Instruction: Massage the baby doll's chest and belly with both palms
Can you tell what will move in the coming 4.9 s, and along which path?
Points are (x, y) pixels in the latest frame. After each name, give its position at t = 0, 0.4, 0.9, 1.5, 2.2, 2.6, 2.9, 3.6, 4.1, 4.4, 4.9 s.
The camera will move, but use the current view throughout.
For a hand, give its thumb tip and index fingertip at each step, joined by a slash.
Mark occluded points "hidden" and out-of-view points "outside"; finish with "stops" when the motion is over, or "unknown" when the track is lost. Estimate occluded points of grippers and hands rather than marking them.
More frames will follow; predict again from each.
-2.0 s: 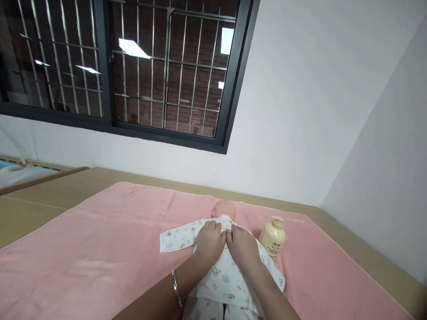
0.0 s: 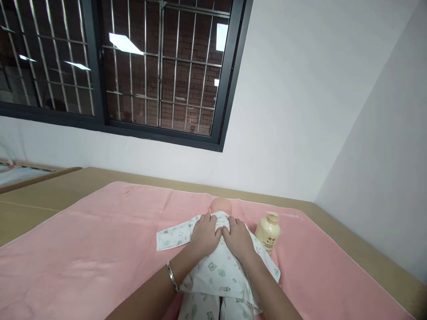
left hand: (218, 225)/(216, 223) (219, 226)/(216, 222) (219, 226)/(217, 218) (219, 227)/(217, 216) (219, 226)/(219, 215) (219, 225)/(219, 215) (218, 224)/(220, 219) (217, 225)/(220, 218) (218, 224)/(218, 217) (216, 224)/(217, 221) (216, 224)/(216, 221)

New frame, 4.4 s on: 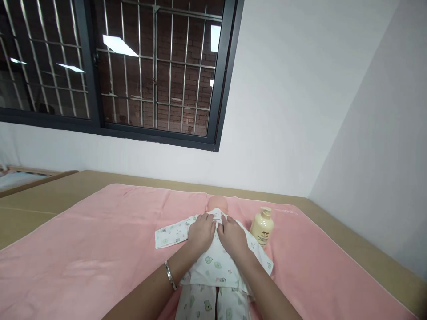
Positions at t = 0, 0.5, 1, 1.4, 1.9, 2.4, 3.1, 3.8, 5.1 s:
baby doll in white patterned pajamas: (216, 254) (216, 255) (216, 255) (216, 254) (216, 255) (216, 254) (216, 254) (222, 254) (206, 250)
left hand: (213, 221)/(213, 218) (213, 221)/(213, 218) (213, 221)/(213, 220) (214, 221)/(213, 212) (208, 220)/(208, 208) (206, 218)/(206, 209) (209, 220)/(210, 211) (220, 200)/(223, 198) (219, 197)/(231, 191)
right hand: (220, 223)/(221, 215) (221, 223)/(222, 216) (221, 223)/(222, 217) (220, 222)/(221, 211) (223, 220)/(222, 208) (218, 221)/(219, 208) (215, 221)/(215, 210) (237, 205)/(225, 199) (197, 246)/(201, 210)

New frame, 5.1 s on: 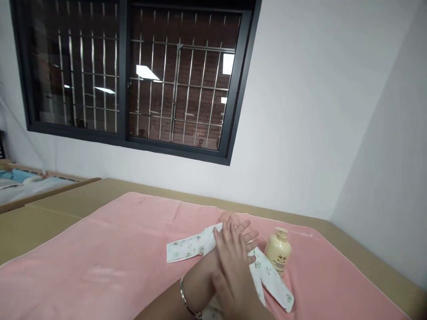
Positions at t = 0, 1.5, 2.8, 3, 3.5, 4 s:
left hand: (234, 215)/(245, 209) (223, 236)/(220, 225) unknown
right hand: (212, 264)/(216, 227) (227, 242)/(232, 228) (221, 252)/(218, 236) (227, 246)/(220, 246) (230, 239)/(226, 234) (236, 238)/(233, 232)

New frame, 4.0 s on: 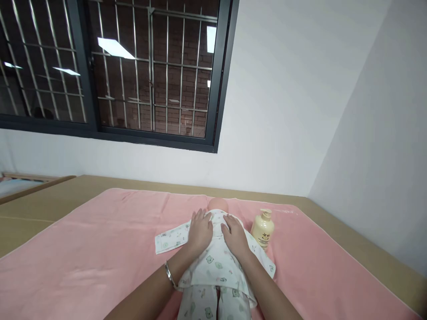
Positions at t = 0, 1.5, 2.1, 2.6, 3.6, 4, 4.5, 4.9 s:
left hand: (211, 221)/(212, 214) (215, 223)/(212, 219) (215, 223)/(214, 220) (215, 222)/(212, 220) (214, 221)/(214, 221) (214, 221)/(214, 223) (216, 223)/(213, 215) (216, 223)/(213, 215)
right hand: (225, 223)/(222, 217) (222, 221)/(221, 223) (222, 221)/(222, 219) (221, 222)/(225, 224) (222, 223)/(221, 221) (223, 224)/(223, 226) (222, 223)/(225, 218) (222, 224)/(225, 217)

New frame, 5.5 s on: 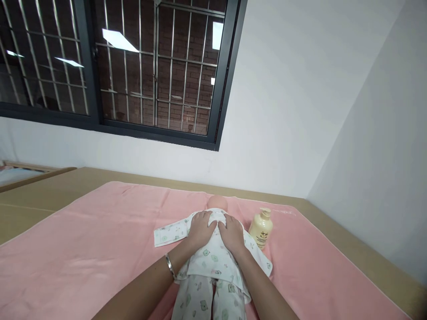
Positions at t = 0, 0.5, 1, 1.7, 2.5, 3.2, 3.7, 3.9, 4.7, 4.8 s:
left hand: (214, 220)/(211, 212) (213, 219)/(212, 214) (213, 220)/(213, 213) (212, 221)/(210, 221) (213, 220)/(215, 217) (212, 220)/(213, 216) stops
right hand: (222, 220)/(224, 213) (222, 221)/(220, 213) (222, 221)/(221, 214) (222, 222)/(220, 222) (221, 222)/(219, 216) (222, 222)/(221, 216) (222, 222)/(224, 214) stops

